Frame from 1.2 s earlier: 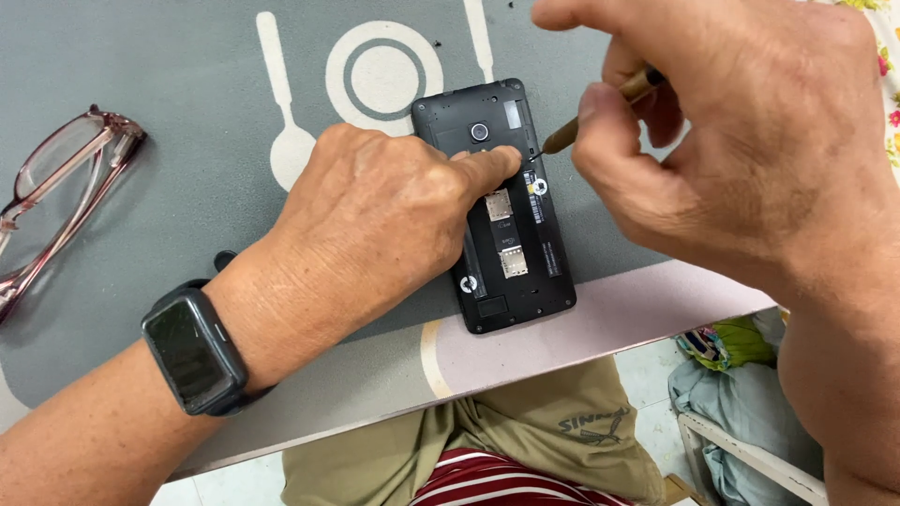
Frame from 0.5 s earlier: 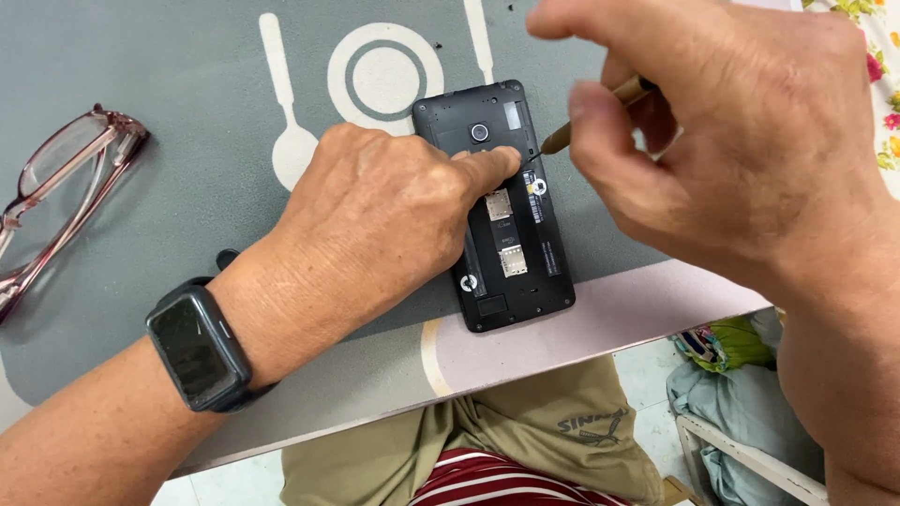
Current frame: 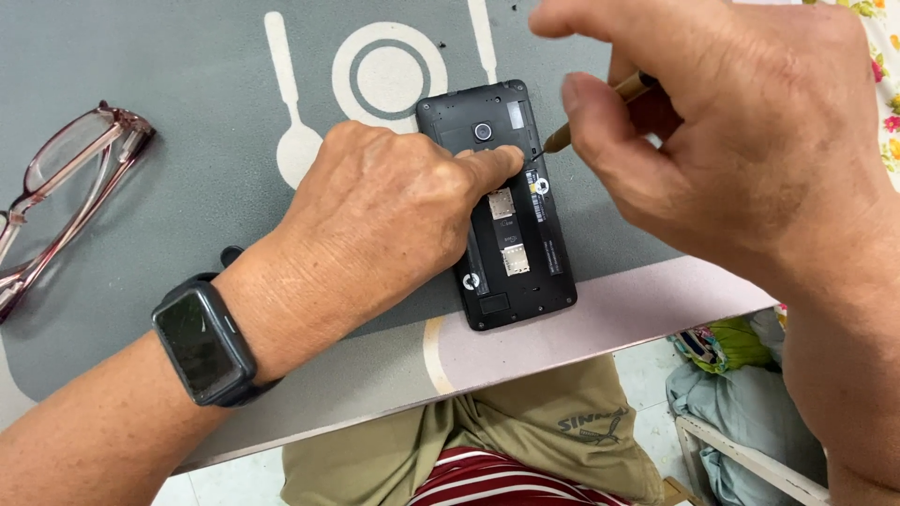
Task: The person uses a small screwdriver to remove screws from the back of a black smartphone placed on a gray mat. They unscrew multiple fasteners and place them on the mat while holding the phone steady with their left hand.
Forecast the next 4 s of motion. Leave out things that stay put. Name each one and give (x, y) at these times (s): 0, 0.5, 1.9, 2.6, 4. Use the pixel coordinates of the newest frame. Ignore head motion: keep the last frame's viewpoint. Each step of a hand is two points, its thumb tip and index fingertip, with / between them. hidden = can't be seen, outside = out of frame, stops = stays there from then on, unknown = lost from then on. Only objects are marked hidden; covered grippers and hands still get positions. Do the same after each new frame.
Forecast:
small brass-colored screwdriver: (626, 89) (627, 95) (625, 96) (619, 99) (564, 118)
left hand: (441, 183)/(510, 152) (443, 181)/(510, 153) (449, 179)/(509, 150) (458, 174)/(508, 151) (442, 163)/(505, 144)
right hand: (594, 76)/(549, 31) (597, 85)/(554, 44) (597, 93)/(565, 74) (586, 98)/(558, 63) (573, 57)/(559, 31)

